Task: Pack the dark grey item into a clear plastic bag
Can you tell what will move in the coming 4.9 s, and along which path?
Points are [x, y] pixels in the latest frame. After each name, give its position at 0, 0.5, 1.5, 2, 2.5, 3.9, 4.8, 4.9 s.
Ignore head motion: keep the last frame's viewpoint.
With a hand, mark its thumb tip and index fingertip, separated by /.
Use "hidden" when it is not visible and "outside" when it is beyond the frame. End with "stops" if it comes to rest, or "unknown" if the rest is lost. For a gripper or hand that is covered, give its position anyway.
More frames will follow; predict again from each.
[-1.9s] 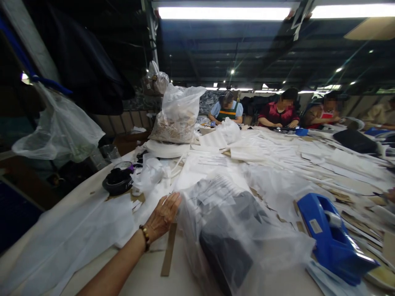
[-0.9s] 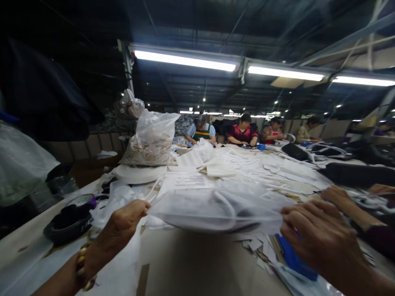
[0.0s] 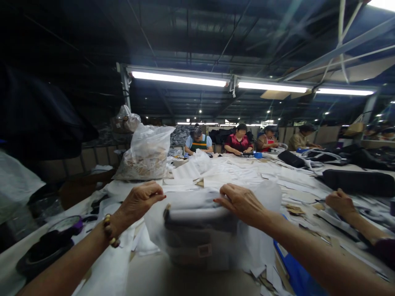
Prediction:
dark grey item in a clear plastic bag: [201, 229] [202, 228] [205, 222] [205, 222] [205, 218] [196, 224] [194, 227] [193, 228]
left hand: [166, 195]/[161, 201] [171, 203]/[167, 204] [171, 192]/[163, 199] [168, 190]/[163, 199] unknown
right hand: [216, 201]/[221, 200] [219, 191]/[224, 195] [224, 181]/[232, 179] [232, 182]/[231, 186] [230, 178]/[230, 182] [221, 200]/[224, 200] [224, 206]/[222, 200] [220, 200]/[220, 198]

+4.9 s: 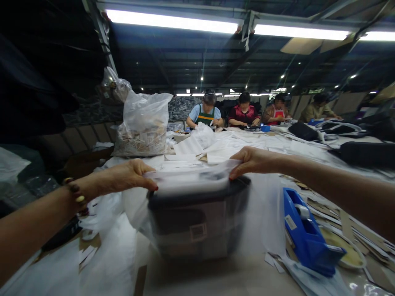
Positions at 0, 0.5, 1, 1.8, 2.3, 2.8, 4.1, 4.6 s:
dark grey item in a clear plastic bag: [197, 214] [196, 194] [192, 237] [195, 237] [195, 240] [195, 239] [193, 237] [190, 236]
left hand: [159, 188]/[155, 188] [139, 207]/[155, 203] outside/[162, 290] outside outside outside outside unknown
right hand: [231, 181]/[230, 178] [238, 200]/[224, 196] outside/[221, 291] outside/[224, 293] outside outside [288, 265]/[280, 253] [199, 203]/[204, 192]

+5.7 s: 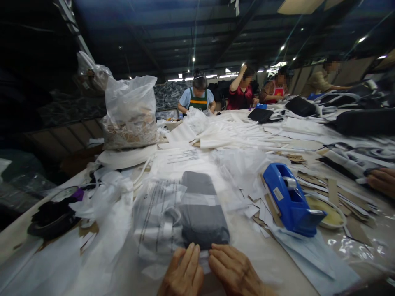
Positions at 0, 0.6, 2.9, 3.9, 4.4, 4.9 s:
dark grey item in a clear plastic bag: [182, 214] [181, 208] [177, 207] [180, 205] [174, 210] [173, 212]
left hand: [195, 271]/[200, 269] [190, 233]/[197, 240] [193, 229]/[196, 233] [203, 228]/[199, 227] [131, 283]/[145, 267] [127, 245]/[120, 266]
right hand: [217, 268]/[206, 266] [211, 242]/[215, 243] [228, 241]/[232, 251] [204, 247]/[197, 231] stops

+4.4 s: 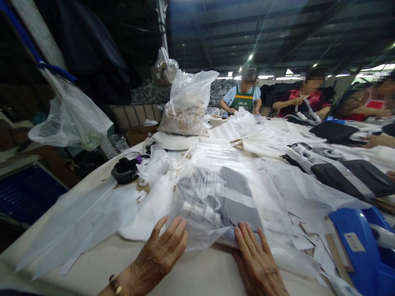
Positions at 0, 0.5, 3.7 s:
dark grey item in a clear plastic bag: [217, 201] [216, 203] [209, 206]
left hand: [179, 246]/[188, 239] [177, 214]/[169, 227] [179, 208]/[187, 208]
right hand: [239, 251]/[235, 230] [240, 252]/[236, 230] [190, 205]/[200, 200]

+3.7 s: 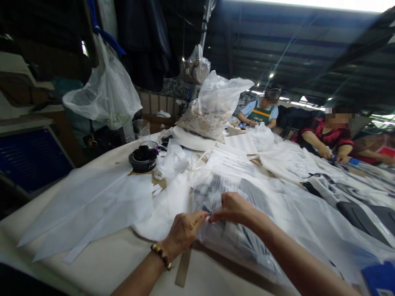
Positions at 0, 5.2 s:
left hand: [205, 216]/[210, 217] outside/[179, 265]
right hand: [214, 215]/[224, 211] outside/[218, 288]

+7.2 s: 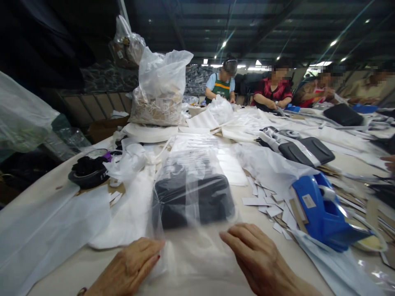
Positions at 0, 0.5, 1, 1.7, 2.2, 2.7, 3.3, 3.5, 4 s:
dark grey item in a clear plastic bag: [193, 197] [195, 195] [194, 189] [201, 198] [206, 204] [208, 206] [209, 203] stops
left hand: [153, 255]/[166, 248] [135, 262]/[165, 249] [156, 265]/[163, 228] [158, 252]/[167, 242] [168, 223]/[166, 229] [161, 227]/[160, 234] [164, 222]/[162, 234] [167, 220]/[165, 234] [162, 218]/[161, 230]
right hand: [237, 244]/[223, 243] [262, 244]/[240, 231] [236, 209]/[238, 224] [251, 228]/[248, 239] [250, 217]/[250, 229] [251, 223]/[253, 233] [251, 215]/[248, 218] [252, 209]/[250, 212] [249, 206]/[247, 212]

